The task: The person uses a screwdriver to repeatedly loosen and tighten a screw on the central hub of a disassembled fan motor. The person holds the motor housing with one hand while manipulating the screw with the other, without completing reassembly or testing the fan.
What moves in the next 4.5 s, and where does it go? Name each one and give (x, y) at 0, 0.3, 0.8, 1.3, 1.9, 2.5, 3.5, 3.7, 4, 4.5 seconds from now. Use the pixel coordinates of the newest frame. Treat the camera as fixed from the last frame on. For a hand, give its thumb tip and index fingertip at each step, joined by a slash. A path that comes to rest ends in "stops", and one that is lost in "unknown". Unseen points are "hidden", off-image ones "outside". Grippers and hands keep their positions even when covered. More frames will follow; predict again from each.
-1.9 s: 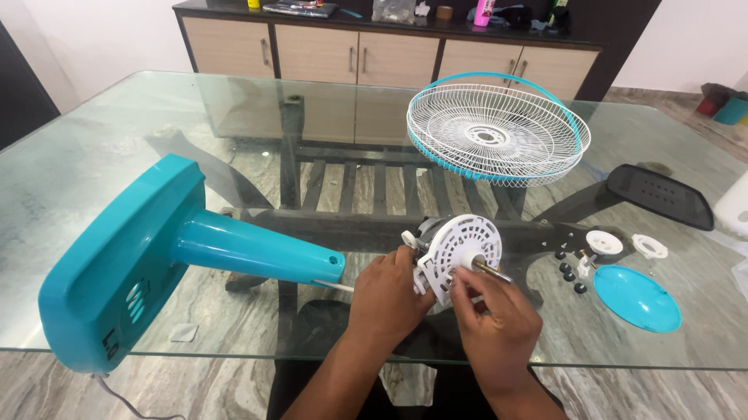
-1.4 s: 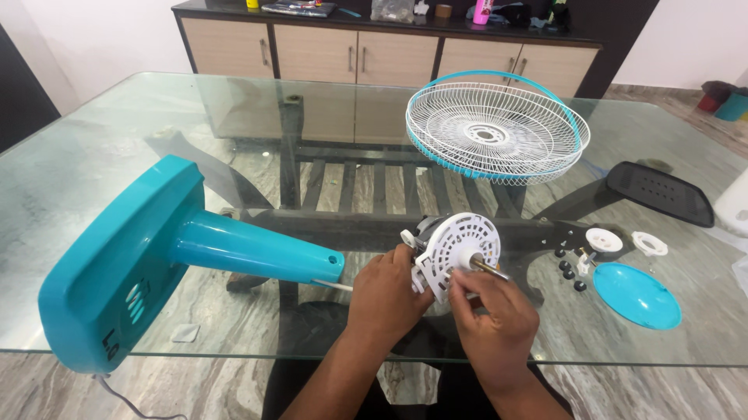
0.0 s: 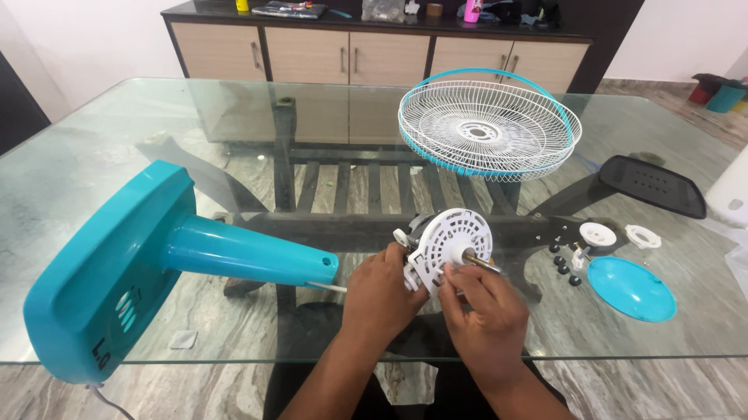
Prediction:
fan motor with white perforated cover: (448, 246) (447, 246) (440, 237) (437, 232) (440, 239) (445, 246) (445, 247) (445, 248) stops
yellow-handled screwdriver: hidden hidden (494, 263) (491, 271) (518, 302) (499, 293) (495, 292) (497, 293) (495, 286) (498, 297)
left hand: (429, 281)/(405, 257) (428, 281)/(404, 257) (426, 273)/(398, 254) (421, 267)/(397, 249) (420, 276)/(397, 253) (424, 280)/(400, 255) (425, 282)/(402, 255) (427, 280)/(403, 258) (428, 283)/(405, 257) (425, 288)/(404, 259)
right hand: (443, 277)/(449, 268) (440, 280)/(445, 272) (454, 278)/(455, 260) (494, 280)/(504, 271) (513, 309)/(525, 292) (488, 295)/(499, 280) (490, 286)/(502, 289) (487, 288)/(504, 268) (495, 305)/(506, 283) (491, 303)/(502, 291)

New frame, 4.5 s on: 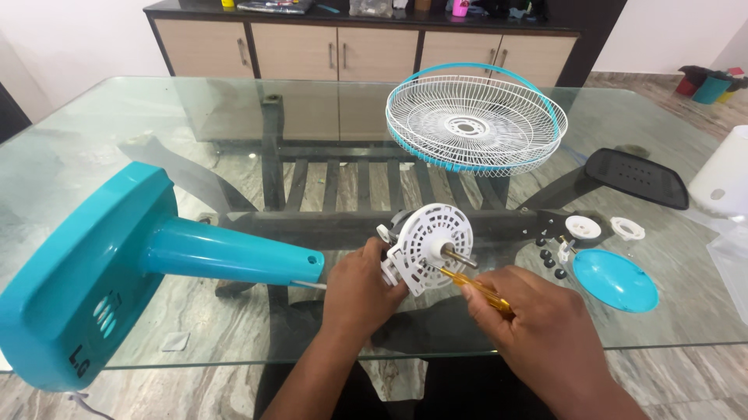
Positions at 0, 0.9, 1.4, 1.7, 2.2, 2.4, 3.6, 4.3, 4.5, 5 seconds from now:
yellow-handled screwdriver: (475, 287) (477, 284) (478, 278) (480, 281) (478, 290) (480, 294) (475, 305) stops
right hand: (468, 293)/(479, 281) (472, 286)/(488, 271) (477, 288)/(490, 269) (481, 290)/(499, 280) (476, 293)/(496, 285) (476, 296)/(496, 290) (476, 311)/(492, 308) (480, 305)/(492, 302) (480, 318)/(508, 298) (484, 299)/(497, 305)

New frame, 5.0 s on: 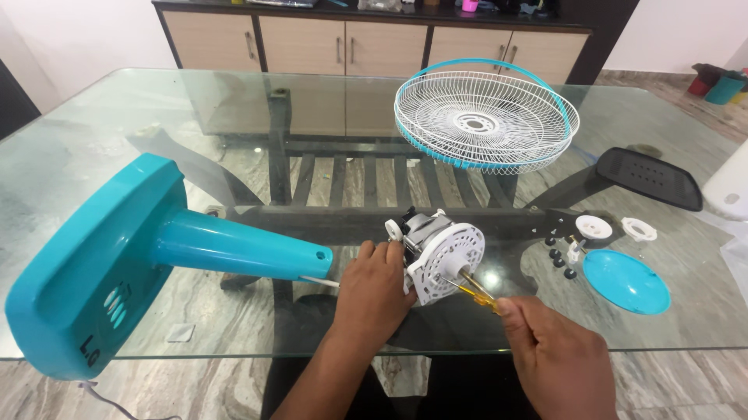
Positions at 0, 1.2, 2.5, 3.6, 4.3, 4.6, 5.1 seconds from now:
right hand: (497, 301)/(510, 307) (490, 309)/(500, 297) (487, 309)/(503, 292) (481, 303)/(498, 301) (488, 314)/(502, 289) (481, 318)/(492, 299) (483, 329)/(492, 301)

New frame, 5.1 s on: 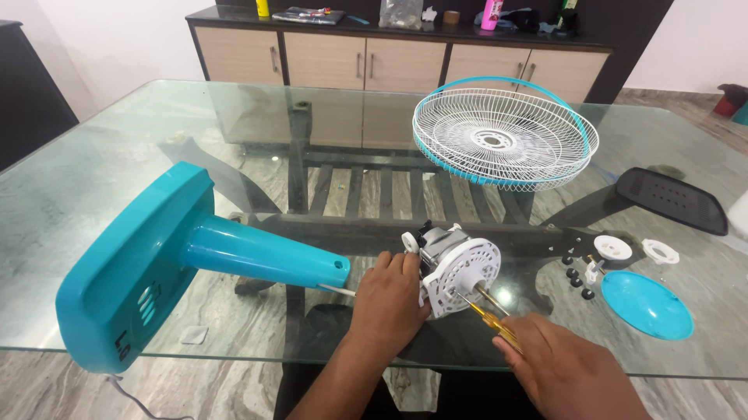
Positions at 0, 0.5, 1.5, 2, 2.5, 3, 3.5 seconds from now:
yellow-handled screwdriver: (496, 323) (500, 322) (496, 315) (501, 317) (496, 316) (495, 318) (482, 315)
right hand: (501, 352)/(510, 324) (506, 314)/(510, 338) (497, 319)/(516, 319) (505, 323)/(517, 320) (497, 333)/(514, 328) (508, 319)/(504, 346) (496, 323)/(488, 345)

